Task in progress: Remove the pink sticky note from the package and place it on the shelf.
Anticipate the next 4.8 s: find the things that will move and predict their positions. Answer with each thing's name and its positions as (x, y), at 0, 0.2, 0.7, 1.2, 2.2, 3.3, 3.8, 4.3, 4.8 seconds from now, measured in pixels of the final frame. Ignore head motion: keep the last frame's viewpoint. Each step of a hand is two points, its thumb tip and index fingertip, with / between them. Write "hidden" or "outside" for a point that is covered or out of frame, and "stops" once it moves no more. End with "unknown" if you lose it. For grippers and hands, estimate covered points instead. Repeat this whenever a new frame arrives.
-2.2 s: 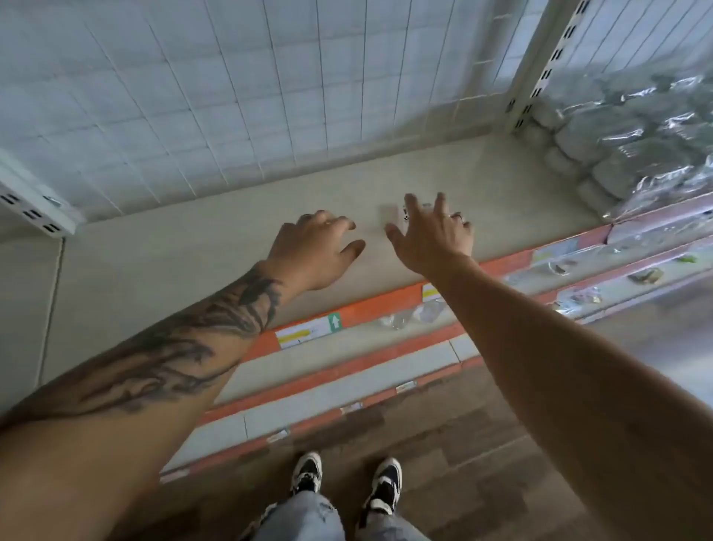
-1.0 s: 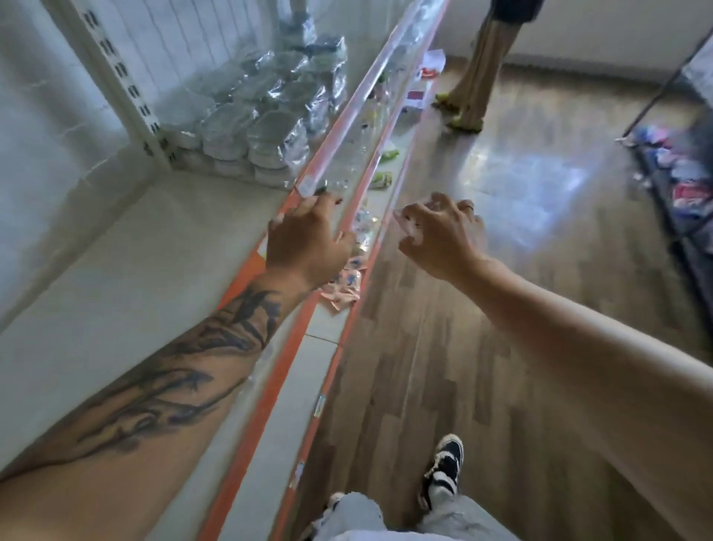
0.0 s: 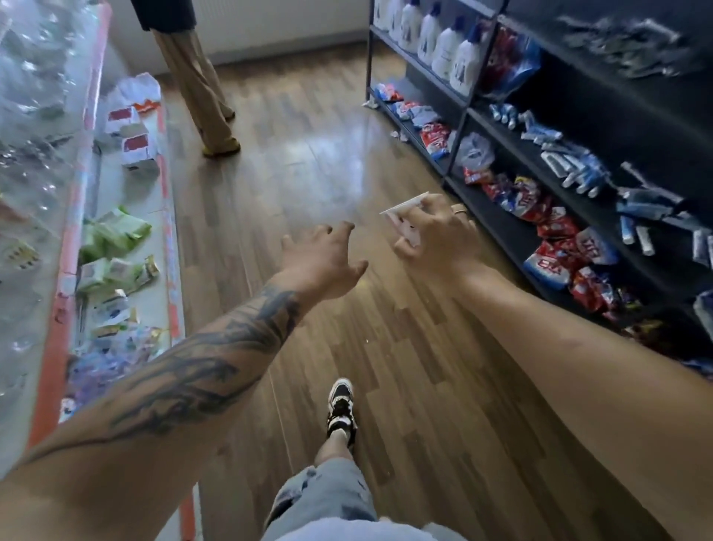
pink sticky note pack: (405, 218) (410, 164) (417, 85) (415, 22) outside outside outside outside outside
left hand: (368, 256)/(348, 222) (372, 191)/(356, 165) (380, 102)/(373, 86) (387, 59)/(379, 51) outside outside outside outside outside
right hand: (401, 241)/(397, 219) (408, 182)/(408, 167) (415, 95)/(418, 84) (416, 30)/(414, 24) outside outside outside outside outside

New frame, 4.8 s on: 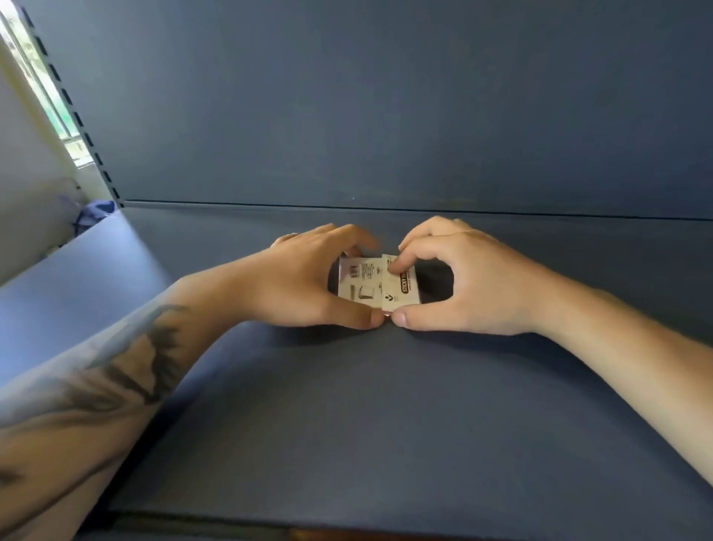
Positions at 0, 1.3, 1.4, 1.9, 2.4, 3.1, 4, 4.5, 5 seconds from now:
pink sticky note pack: (378, 283) (382, 266) (382, 273) (295, 286) (239, 284) (183, 221) (190, 219) (176, 219) (176, 219)
left hand: (384, 320)/(383, 253) (383, 325)/(387, 190) (386, 330)/(392, 216) (308, 318)/(286, 267) (238, 311)/(233, 286) (188, 245)/(174, 226) (205, 237)/(194, 194) (296, 312)/(284, 257) outside
right hand: (393, 318)/(387, 273) (405, 237)/(412, 231) (402, 237)/(413, 234) (346, 337)/(343, 276) (234, 324)/(270, 254) (240, 327)/(269, 257) (238, 318)/(267, 258) (327, 342)/(359, 277) outside

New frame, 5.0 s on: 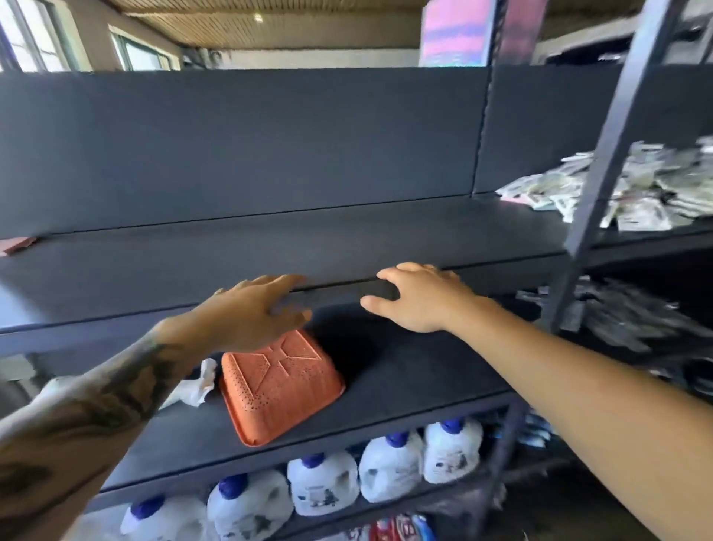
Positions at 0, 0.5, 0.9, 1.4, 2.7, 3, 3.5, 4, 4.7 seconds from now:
pink sticky note pack: hidden hidden hidden hidden (610, 168) (629, 180) (666, 244) (501, 445) outside
pink sticky note pack: hidden hidden hidden hidden (634, 162) (656, 167) (710, 219) (563, 340) (102, 304)
left hand: (311, 313)/(308, 276) (596, 322)/(590, 283) outside (681, 192)/(663, 172) (623, 175)/(598, 159) (645, 185)/(612, 168) (700, 253)/(635, 232) (545, 445)/(458, 432) outside
right hand: (361, 297)/(379, 270) (625, 316)/(633, 309) outside (695, 196)/(698, 187) (638, 177)/(625, 157) (663, 182)/(644, 161) outside/(688, 212) (583, 348)/(541, 329) (124, 317)/(82, 296)

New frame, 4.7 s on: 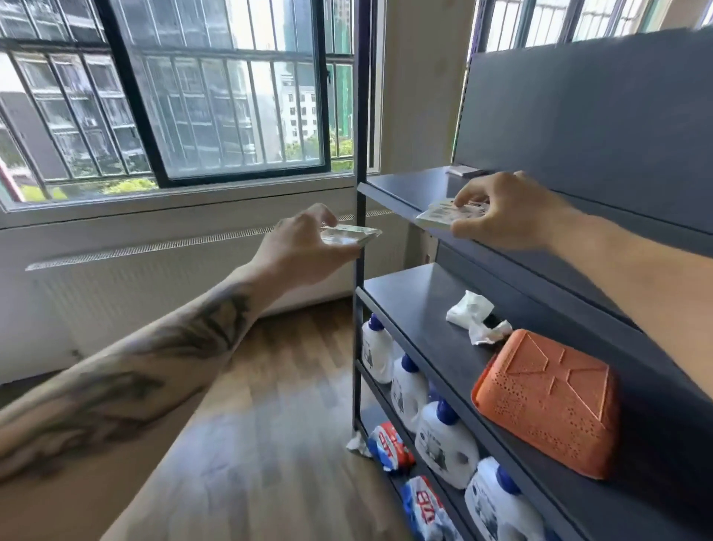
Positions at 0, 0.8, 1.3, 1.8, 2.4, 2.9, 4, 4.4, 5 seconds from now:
pink sticky note pack: (349, 234) (473, 174) (480, 184) (477, 179) (490, 167) (490, 150) (463, 166) (462, 167) (469, 168)
pink sticky note pack: (451, 213) (521, 191) (514, 198) (509, 198) stops
left hand: (364, 247)/(340, 222) (479, 184)/(477, 178) (494, 185)/(485, 188) (476, 183)/(498, 173) (486, 173)/(490, 175) (483, 166)/(489, 170) (459, 160)/(457, 168) (451, 172)/(457, 168) (451, 179)/(458, 176)
right hand: (451, 225)/(451, 206) (513, 200)/(525, 188) (503, 201)/(517, 190) (470, 194)/(491, 189) (510, 166)/(507, 166) (498, 167)/(511, 158) (465, 181)/(477, 170) (463, 179)/(474, 173) (473, 178)/(478, 175)

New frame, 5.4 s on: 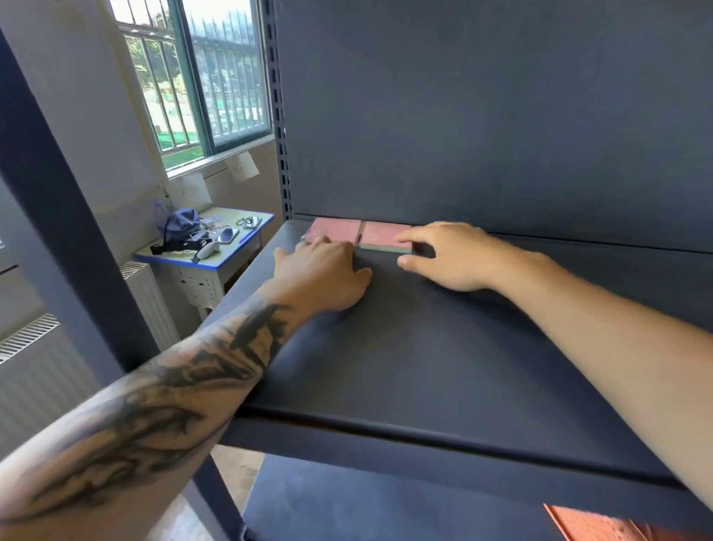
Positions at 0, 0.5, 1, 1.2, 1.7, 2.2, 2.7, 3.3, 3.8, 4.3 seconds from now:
pink sticky note pack: (569, 299) (570, 298) (568, 266) (547, 268) (537, 247) (459, 266) (343, 225) (327, 228) (328, 227) (337, 227)
left hand: (368, 268)/(348, 268) (508, 303)/(502, 279) (525, 263)/(519, 262) (511, 257)/(505, 256) (505, 245)/(501, 257) (435, 249)/(421, 269) (342, 295)/(325, 271) (344, 295)/(324, 270) (342, 294)/(324, 271) (486, 354)/(443, 313)
right hand: (398, 259)/(394, 236) (562, 320)/(558, 290) (592, 243)/(556, 263) (578, 251)/(559, 271) (545, 269)/(552, 245) (458, 308)/(455, 251) (335, 244)/(349, 218) (327, 233)/(340, 227) (319, 236)/(326, 210) (503, 344)/(493, 305)

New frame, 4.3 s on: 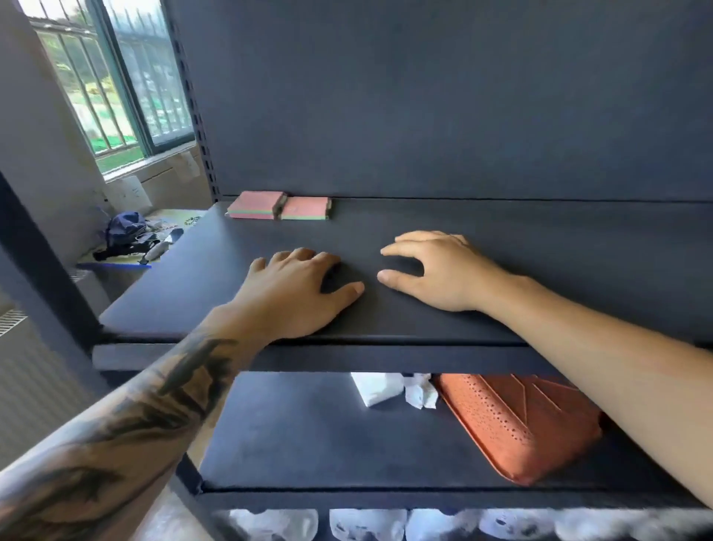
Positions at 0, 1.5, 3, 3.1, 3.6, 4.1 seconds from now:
left hand: (363, 279)/(341, 259) outside outside outside outside outside
right hand: (379, 273)/(381, 249) outside outside outside outside outside

